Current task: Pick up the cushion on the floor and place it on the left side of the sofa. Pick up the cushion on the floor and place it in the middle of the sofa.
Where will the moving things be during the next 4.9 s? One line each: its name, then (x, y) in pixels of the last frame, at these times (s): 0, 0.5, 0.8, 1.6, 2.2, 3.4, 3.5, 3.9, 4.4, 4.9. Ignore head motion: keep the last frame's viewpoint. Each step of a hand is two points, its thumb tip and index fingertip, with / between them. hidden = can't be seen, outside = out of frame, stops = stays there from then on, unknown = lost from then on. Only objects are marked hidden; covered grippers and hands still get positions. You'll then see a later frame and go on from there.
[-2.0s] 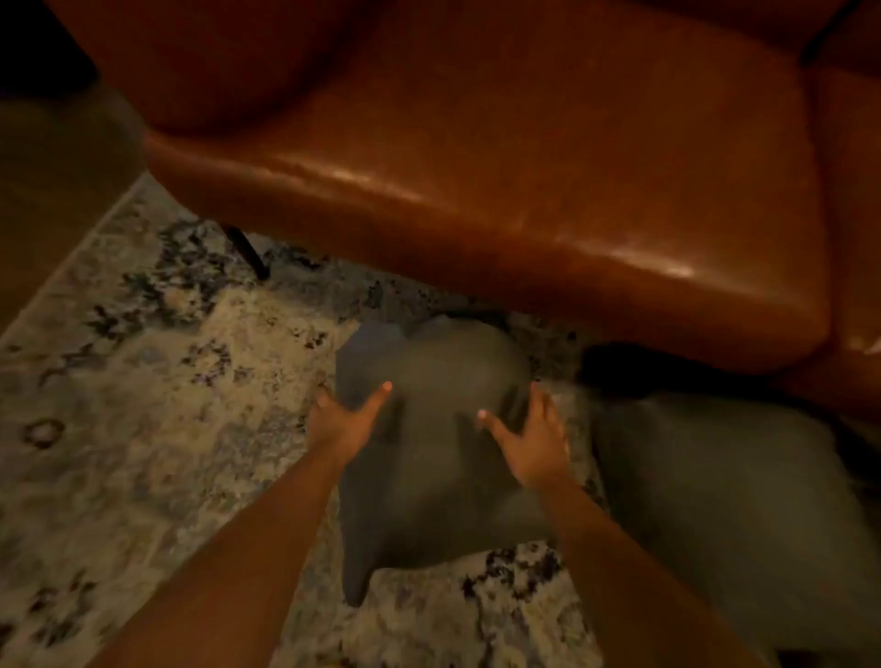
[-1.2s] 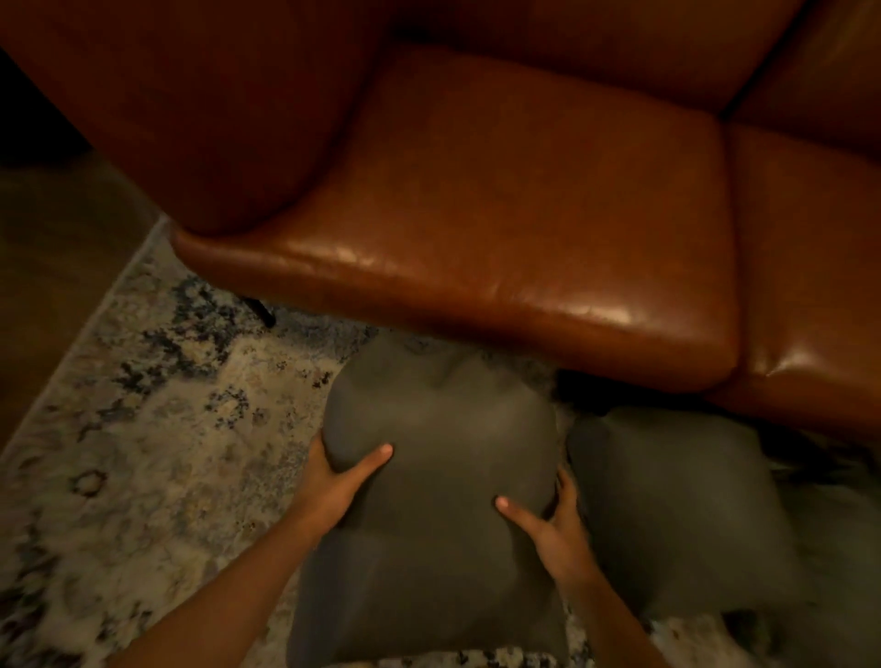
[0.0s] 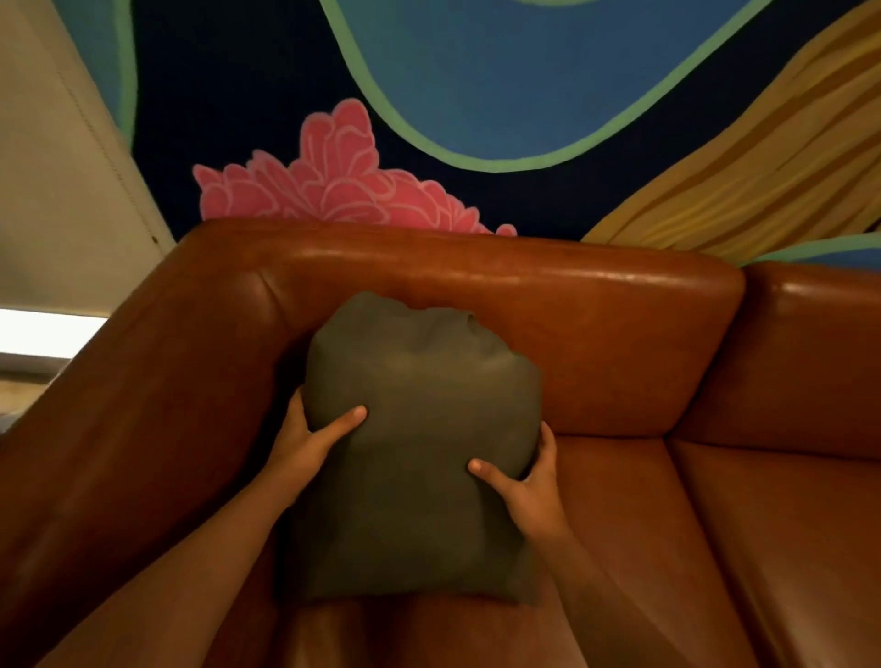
gray cushion: (416, 452) (413, 445) (398, 440) stops
gray cushion: outside outside outside outside outside outside outside outside (665, 473) (657, 470)
left hand: (372, 407)/(319, 372) (373, 410)/(304, 383) (622, 619)/(543, 510) outside outside outside outside outside/(737, 522) (630, 416)/(565, 399) (625, 426)/(554, 418)
right hand: (467, 469)/(532, 419) (481, 473)/(552, 430) (640, 621)/(730, 583) outside outside outside outside outside (772, 473)/(740, 445) (777, 472)/(772, 453)

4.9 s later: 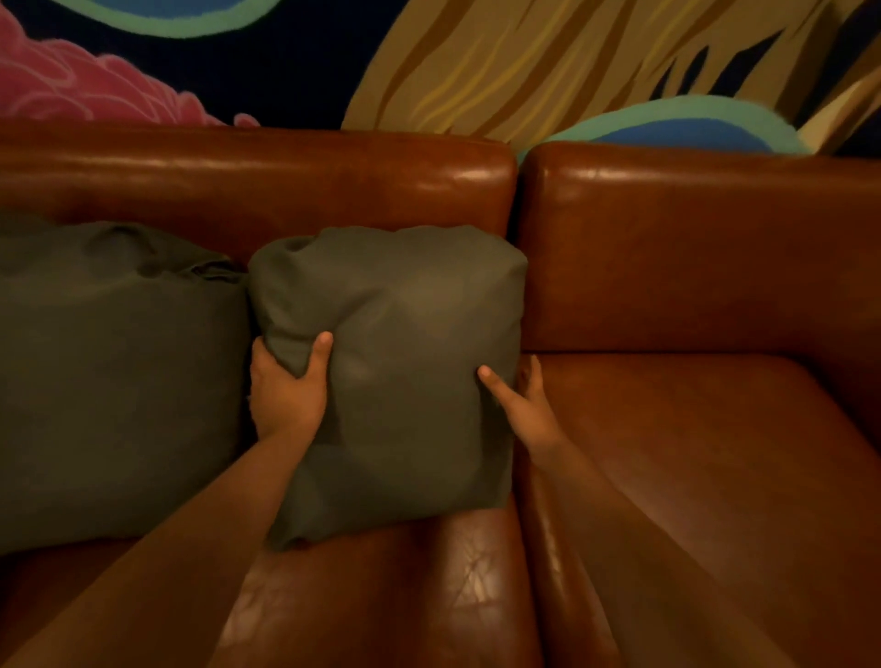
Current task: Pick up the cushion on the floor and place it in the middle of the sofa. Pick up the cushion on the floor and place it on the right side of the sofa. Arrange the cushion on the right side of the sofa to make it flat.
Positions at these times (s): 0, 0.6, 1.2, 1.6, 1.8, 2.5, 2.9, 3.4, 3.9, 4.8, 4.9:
gray cushion: outside outside outside outside outside outside outside (791, 369) (690, 341) (704, 333) (703, 329)
left hand: (322, 333)/(267, 334) (833, 662)/(713, 587) outside outside outside outside outside/(828, 429) (707, 326)/(592, 299) (651, 313)/(542, 296) (749, 239)/(723, 232) (753, 242)/(718, 244)
right hand: (477, 365)/(527, 350) outside outside outside outside outside outside (868, 369)/(823, 336) (748, 350)/(735, 328) (732, 246)/(731, 269) (730, 259)/(730, 269)

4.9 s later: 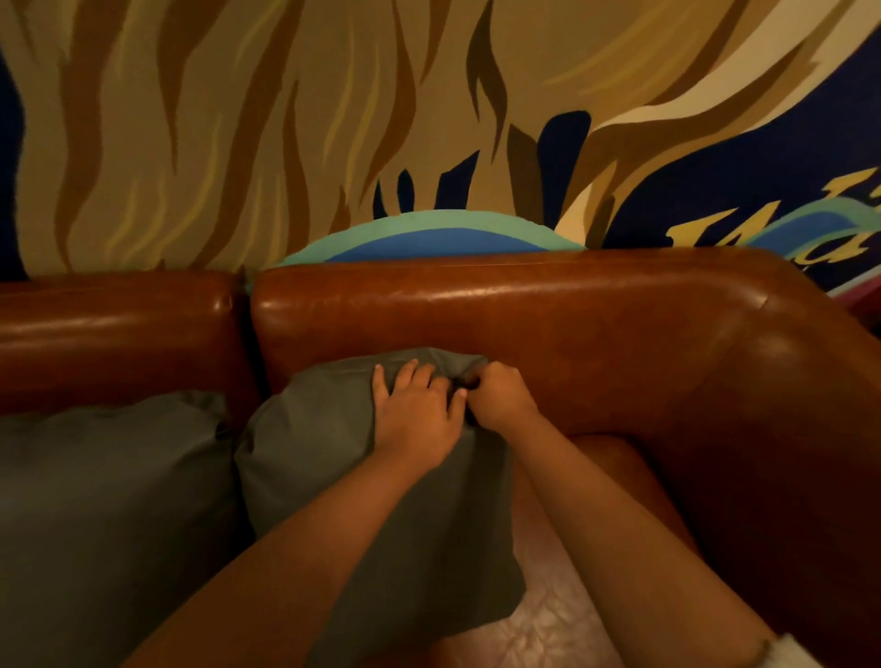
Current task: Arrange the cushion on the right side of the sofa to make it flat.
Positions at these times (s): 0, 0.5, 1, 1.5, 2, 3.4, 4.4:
left hand: (460, 386)/(446, 378) (455, 378)/(440, 361) (452, 368)/(443, 368) (448, 353)/(439, 355) (347, 377)/(356, 365) (229, 375)/(226, 379) (206, 377)/(202, 397)
right hand: (463, 391)/(466, 401) (491, 370)/(488, 370) (492, 350)/(484, 335) (517, 344)/(516, 339) (494, 348)/(504, 316) (425, 374)/(432, 373) (516, 342)/(515, 341)

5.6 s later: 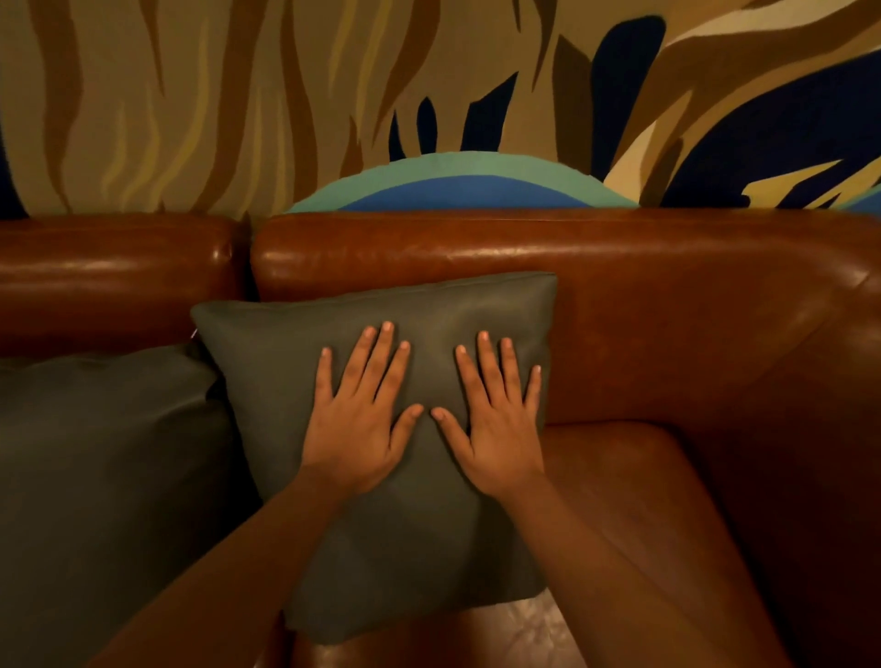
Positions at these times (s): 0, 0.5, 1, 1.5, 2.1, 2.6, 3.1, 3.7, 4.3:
gray cushion: (399, 448) (400, 445) (382, 440) (381, 428) (383, 437) (404, 468) (403, 450) (413, 451) (405, 466)
left hand: (416, 403)/(399, 346) (428, 404)/(409, 346) (548, 437)/(543, 370) (535, 424)/(531, 362) (530, 423)/(529, 365) (367, 367)/(361, 321) (285, 636)/(270, 589) (298, 587)/(294, 585) (314, 596)/(303, 514)
right hand: (439, 405)/(464, 344) (517, 455)/(544, 425) (537, 582)/(534, 582) (547, 587)/(540, 577) (555, 574)/(556, 584) (338, 525)/(369, 413) (306, 469)/(317, 379) (311, 470)/(322, 379) (312, 487)/(329, 388)

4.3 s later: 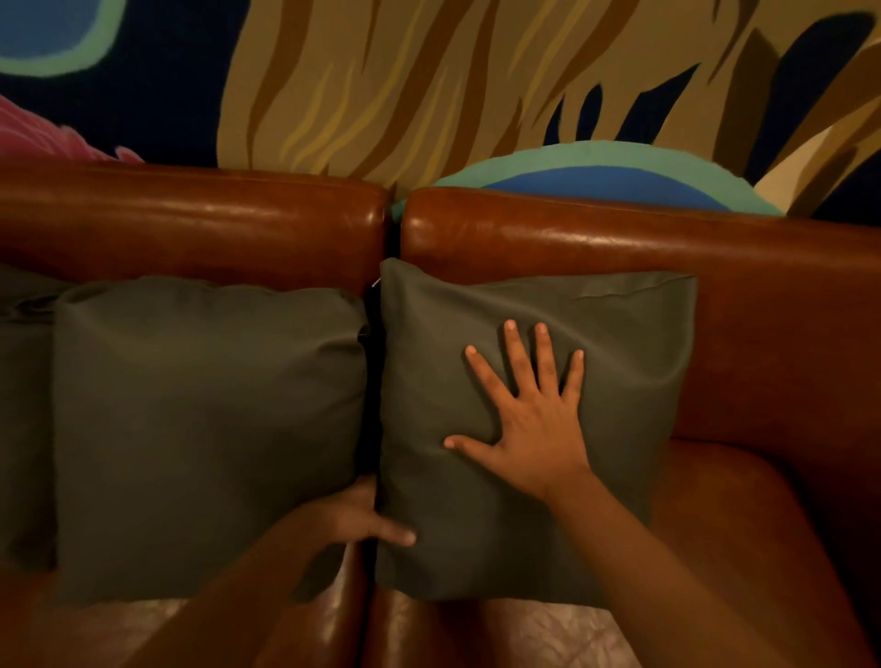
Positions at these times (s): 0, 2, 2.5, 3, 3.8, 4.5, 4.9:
gray cushion: (523, 434) (508, 395) (509, 401) (505, 407) (516, 416) (541, 438) (524, 422)
left hand: (423, 540)/(402, 470) (377, 566)/(371, 535) (378, 567)/(362, 568) (365, 570)/(375, 557) (394, 563)/(385, 539) (540, 440)/(510, 379) (523, 415)/(501, 361)

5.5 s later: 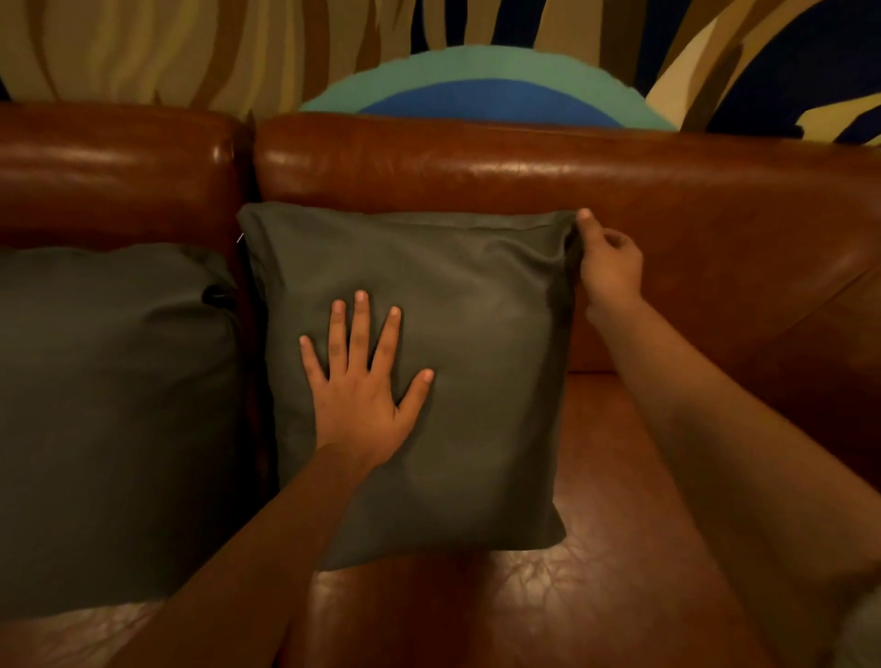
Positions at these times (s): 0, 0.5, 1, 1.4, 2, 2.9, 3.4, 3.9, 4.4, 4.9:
gray cushion: (417, 379) (419, 384) (423, 388) (418, 384) (415, 372) (418, 375) (422, 364) (413, 378) (414, 401) (404, 382)
left hand: (424, 369)/(387, 311) (423, 308)/(407, 259) (260, 225)/(250, 226) (283, 262)/(228, 230) (403, 361)/(374, 304) (365, 465)/(334, 411) (302, 552)/(295, 546) (320, 479)/(288, 450) (567, 233)/(554, 215) (574, 212)/(554, 206)
right hand: (581, 209)/(587, 230) (581, 217)/(586, 215) (586, 218)/(587, 215) (513, 285)/(564, 227) (420, 362)/(444, 304) (518, 492)/(551, 456) (556, 544)/(558, 537) (577, 418)/(577, 411) (569, 341)/(562, 337) (577, 332)/(589, 322)

